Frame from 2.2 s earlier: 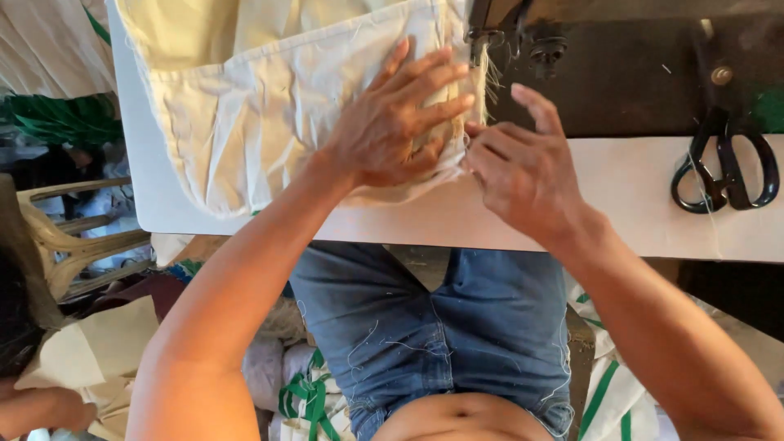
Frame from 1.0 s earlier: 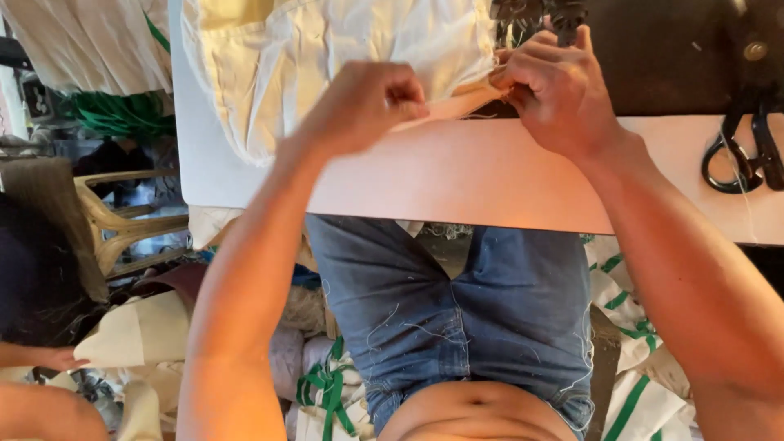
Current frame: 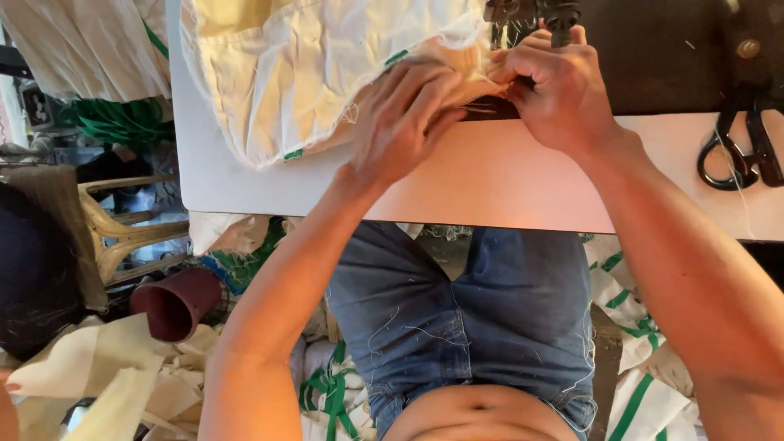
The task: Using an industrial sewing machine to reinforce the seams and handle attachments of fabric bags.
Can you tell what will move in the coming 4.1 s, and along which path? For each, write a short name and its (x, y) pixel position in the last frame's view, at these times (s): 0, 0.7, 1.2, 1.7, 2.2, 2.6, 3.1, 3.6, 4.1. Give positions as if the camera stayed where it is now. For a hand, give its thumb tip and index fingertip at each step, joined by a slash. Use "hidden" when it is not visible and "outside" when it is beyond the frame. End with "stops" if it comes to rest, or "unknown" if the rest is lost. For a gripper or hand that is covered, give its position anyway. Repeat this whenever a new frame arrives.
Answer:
cream fabric bag with green handles: (318, 43) (317, 41) (317, 42) (330, 26) (322, 23) (317, 26) (319, 9) (318, 26) (299, 38)
left hand: (470, 108)/(458, 82) (475, 72)/(463, 65) (482, 90)/(479, 96) (485, 109)/(479, 109) (501, 123)/(486, 94) (483, 114)/(477, 96) (479, 113)/(485, 91) (473, 84)/(493, 62) (478, 73)/(500, 51)
right hand: (501, 73)/(505, 86) (502, 78)/(500, 69) (489, 97)/(488, 102) (485, 160)/(497, 110) (482, 162)/(498, 115) (475, 161)/(495, 113) (474, 159)/(494, 107) (478, 123)/(497, 66) (476, 124)/(496, 61)

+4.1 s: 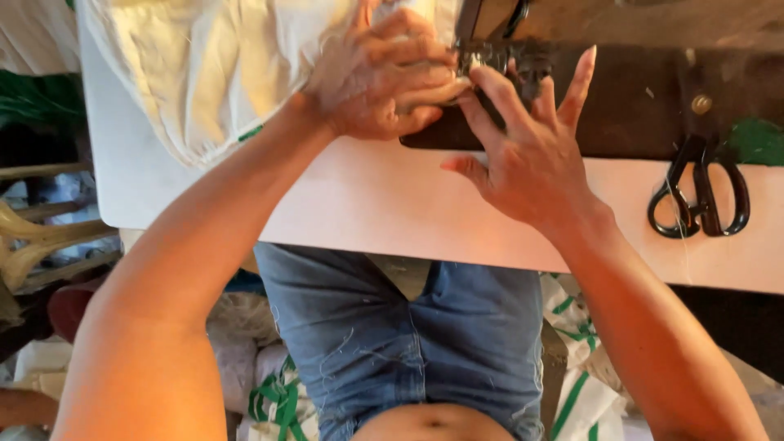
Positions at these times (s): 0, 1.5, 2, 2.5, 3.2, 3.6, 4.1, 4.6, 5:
cream fabric bag with green handles: (239, 49) (249, 5) outside (290, 102) (335, 213) (344, 220) (341, 233) (338, 226) (338, 223)
left hand: (443, 102)/(467, 83) (442, 95)/(453, 67) (443, 102)/(451, 63) unknown

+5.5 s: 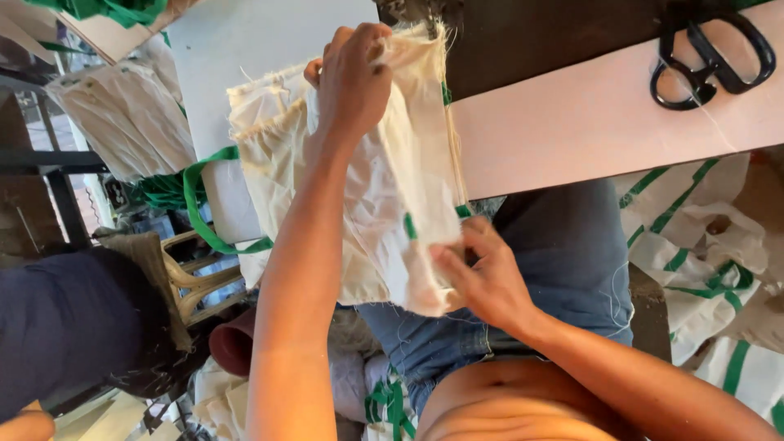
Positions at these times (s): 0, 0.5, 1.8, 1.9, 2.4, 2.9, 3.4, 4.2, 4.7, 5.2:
cream fabric bag with green handles: (361, 178) (370, 189) (370, 187) (368, 190) (365, 186) (359, 160) (362, 188) (338, 159) (329, 147) (349, 171)
left hand: (366, 81)/(388, 45) (414, 72)/(386, 61) (420, 51)/(416, 45) (421, 51)/(415, 45) (410, 46)/(405, 43) (403, 32)/(398, 24) (436, 138)/(437, 99) (443, 155)/(445, 95) (436, 150)/(441, 132) (454, 239)/(450, 236)
right hand: (437, 253)/(460, 265) (458, 246)/(476, 265) (467, 221)/(493, 249) (468, 224)/(494, 249) (479, 226)/(494, 225) (468, 189)/(482, 187) (480, 229)/(499, 213) (482, 232)/(479, 228) (461, 214)/(472, 205) (490, 229)/(497, 215)

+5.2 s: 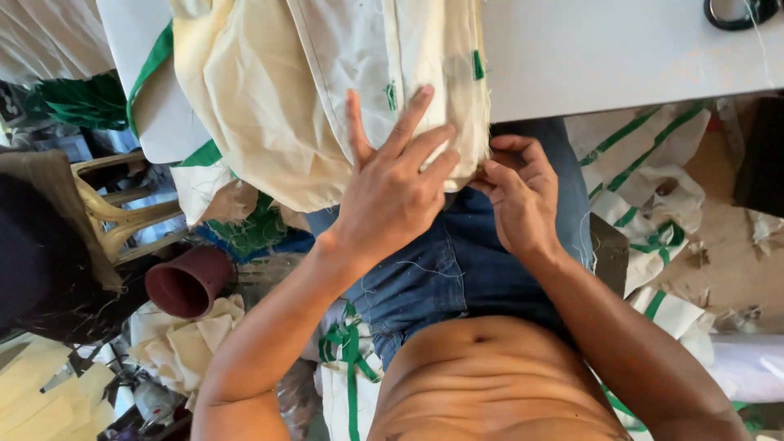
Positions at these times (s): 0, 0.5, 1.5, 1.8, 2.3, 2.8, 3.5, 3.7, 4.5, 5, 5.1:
cream fabric bag with green handles: (325, 67) (321, 76) (307, 46) (293, 72) (286, 59) (297, 40) (287, 3) (289, 8) outside (322, 25) (326, 30)
left hand: (453, 166)/(448, 163) (442, 164)/(441, 179) (460, 181)/(446, 169) (433, 96)/(445, 89) (431, 62)/(438, 59) (443, 40)/outside outside (443, 56)/(452, 12) (427, 4)/outside (109, 107)/(79, 102) (94, 145)/(124, 133)
right hand: (489, 161)/(497, 146) (477, 161)/(483, 152) (467, 171)/(461, 162) (481, 174)/(460, 170) (476, 162)/(452, 174) (463, 156)/(456, 161) (477, 96)/(460, 116) (470, 100)/(459, 112) (463, 28)/(455, 52) (493, 51)/(469, 60) (498, 50)/(476, 53)

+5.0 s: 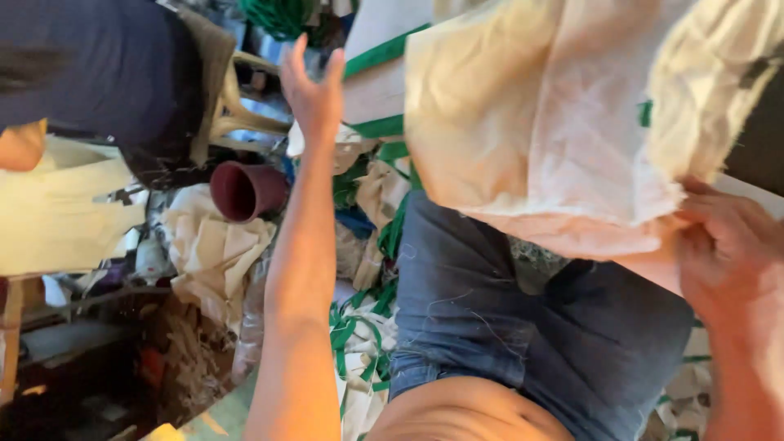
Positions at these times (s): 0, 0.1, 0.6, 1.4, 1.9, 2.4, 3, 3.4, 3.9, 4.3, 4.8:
cream fabric bag with green handles: (564, 104) (557, 105) (553, 97) (566, 45) (572, 62) (585, 37) (597, 1) (597, 9) (575, 17) (564, 26) (573, 30)
left hand: (351, 58)/(332, 41) (316, 77)/(332, 76) (330, 82)/(328, 83) (687, 203)/(707, 173) (665, 173)/(725, 127) (665, 156)/(729, 113) (693, 114)/(744, 65) (698, 172)/(710, 123) (717, 117)/(675, 122) (712, 102)/(654, 107) (700, 151)/(701, 141)
right hand: (705, 219)/(677, 213) (703, 218)/(680, 207) (705, 212)/(690, 197) (695, 205)/(668, 221) (706, 197)/(663, 202) (713, 178)/(679, 185) (736, 136)/(704, 139) (737, 128)/(716, 147) (709, 132)/(759, 88) (733, 126)/(724, 138) (683, 177)/(699, 174)

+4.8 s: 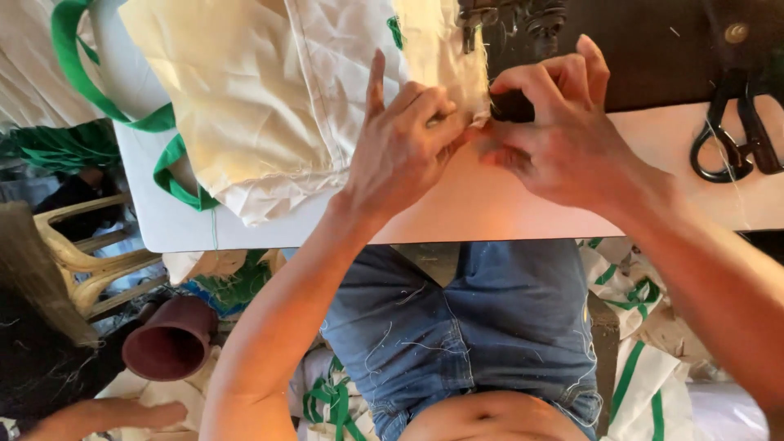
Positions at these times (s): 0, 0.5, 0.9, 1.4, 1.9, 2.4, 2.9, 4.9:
cream fabric bag with green handles: (300, 80) (297, 68) (294, 52) (288, 65) (290, 42) (283, 42) (280, 13) (356, 125)
left hand: (470, 124)/(466, 116) (472, 120)/(467, 115) (463, 143)/(460, 106) (443, 125)/(452, 88) (452, 123)/(451, 79) (452, 108)/(453, 64) (453, 113)/(464, 55) (358, 141)/(283, 84)
right hand: (477, 148)/(487, 138) (473, 190)/(491, 133) (472, 194)/(482, 121) (467, 172)/(472, 101) (463, 164)/(474, 86) (461, 152)/(469, 70) (464, 141)/(485, 66) (757, 257)/(725, 245)

